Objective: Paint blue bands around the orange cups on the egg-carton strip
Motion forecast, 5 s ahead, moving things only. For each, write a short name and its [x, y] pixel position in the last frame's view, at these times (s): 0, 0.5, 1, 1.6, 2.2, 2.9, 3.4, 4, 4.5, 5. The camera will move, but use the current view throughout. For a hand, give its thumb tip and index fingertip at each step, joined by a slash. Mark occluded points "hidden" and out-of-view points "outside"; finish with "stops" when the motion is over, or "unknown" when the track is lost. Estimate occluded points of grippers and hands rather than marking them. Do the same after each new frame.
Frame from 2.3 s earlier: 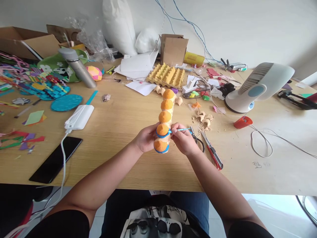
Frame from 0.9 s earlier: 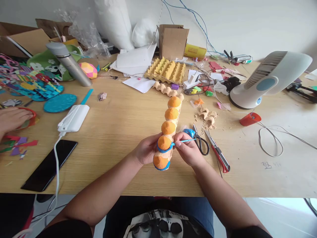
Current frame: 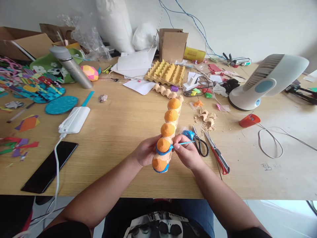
left hand: [166, 136]/[172, 142] [165, 135]/[170, 143] [165, 134]/[170, 141] [165, 134]/[169, 140] [165, 135]/[170, 141] [164, 134]/[168, 140] [164, 134]/[168, 136] [165, 135]/[168, 139] [164, 134]/[166, 138] [163, 134]/[166, 137]

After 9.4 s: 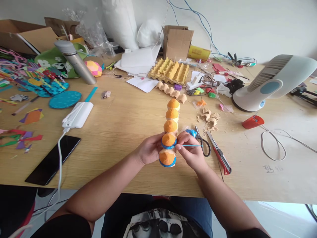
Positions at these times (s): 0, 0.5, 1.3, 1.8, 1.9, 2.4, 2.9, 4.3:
left hand: [168, 132]/[172, 138] [164, 129]/[168, 132] [164, 129]/[168, 132] [165, 130]/[169, 132] [165, 130]/[169, 132] [165, 128]/[169, 130] [166, 129]/[170, 131] [167, 129]/[168, 135]

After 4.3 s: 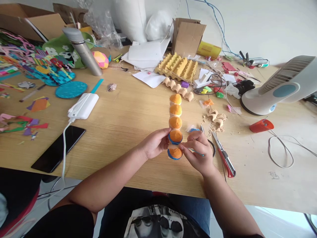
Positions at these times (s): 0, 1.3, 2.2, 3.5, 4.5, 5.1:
right hand: [180, 144]/[181, 147] [181, 146]/[182, 149] [183, 145]/[183, 149] [184, 146]/[185, 150] [186, 143]/[188, 148] [183, 145]/[186, 150]

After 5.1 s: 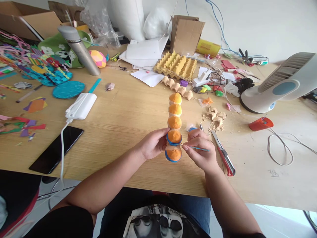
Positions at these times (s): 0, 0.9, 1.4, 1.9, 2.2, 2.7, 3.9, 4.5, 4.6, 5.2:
orange-painted egg-carton strip: [174, 126] [174, 127] [175, 127] [174, 127] [175, 128] [175, 127] [173, 125] [173, 124] [173, 124] [165, 118]
thin blue paintbrush: [194, 147] [195, 148] [193, 146] [193, 147] [192, 147] [189, 149] [192, 148] [189, 153] [190, 151] [180, 144]
right hand: [182, 145]/[185, 149] [183, 145]/[185, 149] [183, 144]/[187, 149] [181, 144]/[187, 150] [180, 144]/[185, 149] [177, 146]/[180, 150] [182, 143]/[184, 148] [178, 145]/[178, 149] [180, 145]/[179, 148] [167, 145]/[173, 139]

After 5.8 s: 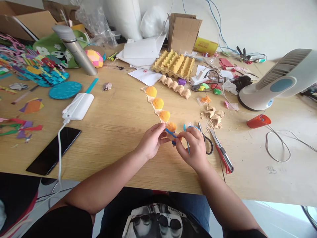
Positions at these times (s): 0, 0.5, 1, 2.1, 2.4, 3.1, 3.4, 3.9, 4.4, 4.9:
orange-painted egg-carton strip: [163, 116] [164, 119] [165, 120] [167, 121] [171, 124] stops
thin blue paintbrush: [186, 143] [194, 135] [194, 135] [197, 134] [193, 140] [191, 143] [191, 144] [197, 140] [189, 142] [190, 141]
left hand: [168, 122]/[168, 126] [164, 121]/[167, 124] [162, 120]/[165, 125] [166, 122]/[171, 125] [167, 127]/[172, 129] [169, 129]/[173, 130] [168, 129]/[173, 130] stops
right hand: [178, 138]/[176, 138] [187, 132]/[186, 135] [185, 132]/[186, 136] [185, 130]/[186, 134] [179, 138]/[180, 140] [178, 142]/[176, 142] [177, 143]/[175, 143] [189, 138]/[193, 138] [179, 143]/[181, 144] [181, 141]/[183, 144]

